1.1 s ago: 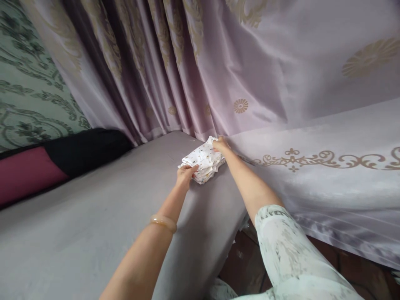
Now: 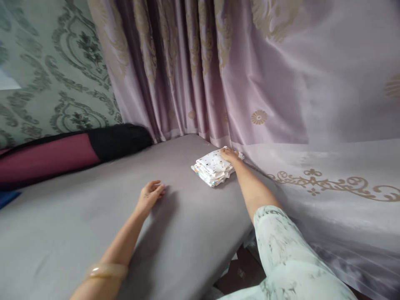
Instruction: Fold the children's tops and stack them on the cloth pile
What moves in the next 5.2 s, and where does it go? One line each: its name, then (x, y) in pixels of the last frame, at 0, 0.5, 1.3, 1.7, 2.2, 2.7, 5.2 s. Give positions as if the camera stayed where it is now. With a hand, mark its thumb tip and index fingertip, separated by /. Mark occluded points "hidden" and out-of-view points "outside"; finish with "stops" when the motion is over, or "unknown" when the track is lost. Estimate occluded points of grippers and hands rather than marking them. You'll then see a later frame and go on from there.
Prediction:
blue Pepsi T-shirt: (6, 198) (6, 198) (6, 198) (6, 198) (6, 198) (6, 198) (0, 215)
left hand: (167, 184)/(162, 183) (100, 218)/(103, 215) (100, 222)/(101, 216) (99, 220)/(102, 216) (98, 219)/(103, 214) (71, 223)/(81, 214) outside
right hand: (223, 148)/(221, 149) (212, 157)/(215, 152) (192, 169)/(194, 161) (126, 212)/(128, 203) (119, 224)/(124, 208) (121, 223)/(127, 208) (73, 207)/(78, 213)

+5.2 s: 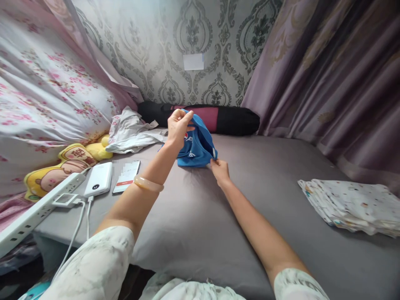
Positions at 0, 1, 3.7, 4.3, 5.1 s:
blue Pepsi T-shirt: (196, 145) (228, 187) (230, 129) (228, 130) (216, 187)
left hand: (195, 111)/(186, 119) (202, 157)/(201, 153) unknown
right hand: (210, 158)/(209, 163) (246, 158)/(247, 164) (275, 89)/(274, 96) (292, 79)/(284, 81) (294, 104)/(284, 102)

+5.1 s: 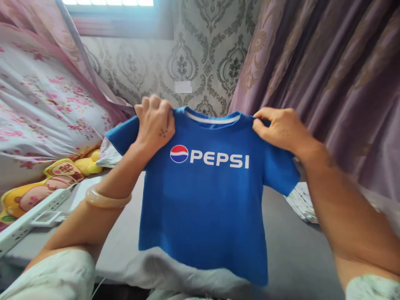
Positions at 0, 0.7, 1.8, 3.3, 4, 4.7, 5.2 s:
blue Pepsi T-shirt: (205, 192) (206, 210) (205, 200) (206, 199) (204, 199) (204, 197) (204, 194)
left hand: (173, 112)/(171, 112) (189, 158)/(189, 160) (195, 158)/(194, 159) (197, 156)/(197, 155) (192, 156)/(192, 157) (200, 160)/(199, 157) (172, 158)/(172, 159)
right hand: (255, 121)/(250, 120) (230, 163)/(229, 164) (220, 159)/(219, 161) (242, 164)/(243, 169) (220, 160)/(220, 160) (212, 162)/(215, 158) unknown

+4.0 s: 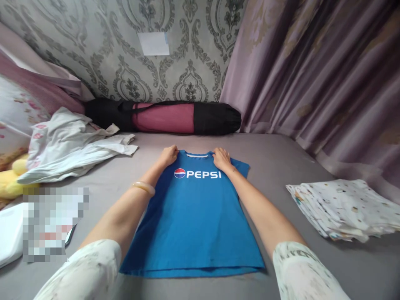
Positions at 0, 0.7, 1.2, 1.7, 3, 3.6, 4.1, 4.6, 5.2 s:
blue Pepsi T-shirt: (195, 207) (195, 203) (195, 201) (196, 198) (195, 199) (195, 199) (195, 198) (195, 198) (196, 204)
left hand: (177, 152)/(178, 152) (187, 156)/(186, 151) (150, 157)/(150, 157) (168, 159)/(164, 160) (154, 160)/(153, 155) (148, 158)/(146, 149) (165, 165)/(164, 159) (139, 226)/(139, 206) (131, 265)/(138, 232)
right hand: (214, 154)/(213, 153) (203, 158)/(207, 151) unknown

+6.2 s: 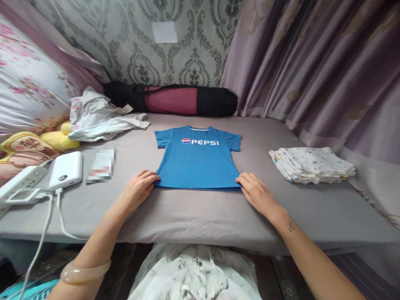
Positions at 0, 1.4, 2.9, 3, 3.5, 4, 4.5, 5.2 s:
left hand: (153, 183)/(162, 182) (161, 171)/(155, 178) (179, 157)/(175, 149) (180, 162)/(177, 152) (174, 180)/(176, 166) (199, 184)/(197, 169) (198, 186)/(197, 170) (189, 177)/(185, 163)
right hand: (243, 185)/(235, 186) (217, 166)/(218, 155) (216, 155)/(219, 148) (216, 159)/(218, 151) (224, 193)/(218, 178) (211, 146)/(215, 141) (206, 133)/(210, 130) (180, 138)/(183, 133)

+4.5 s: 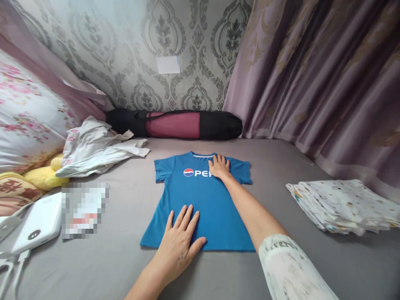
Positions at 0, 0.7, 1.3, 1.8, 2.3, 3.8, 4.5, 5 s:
left hand: (203, 239)/(201, 213) (192, 223)/(186, 202) (191, 222)/(184, 203) (191, 222)/(185, 203) (190, 222)/(185, 203) (228, 188)/(227, 190) (251, 173)/(245, 169) (242, 157)/(240, 159)
right hand: (210, 160)/(214, 155) (181, 169)/(185, 161) (181, 159)/(185, 153) (203, 160)/(208, 154) (193, 163)/(195, 157) (252, 207)/(250, 214) (246, 224)/(253, 237) (248, 225)/(256, 235)

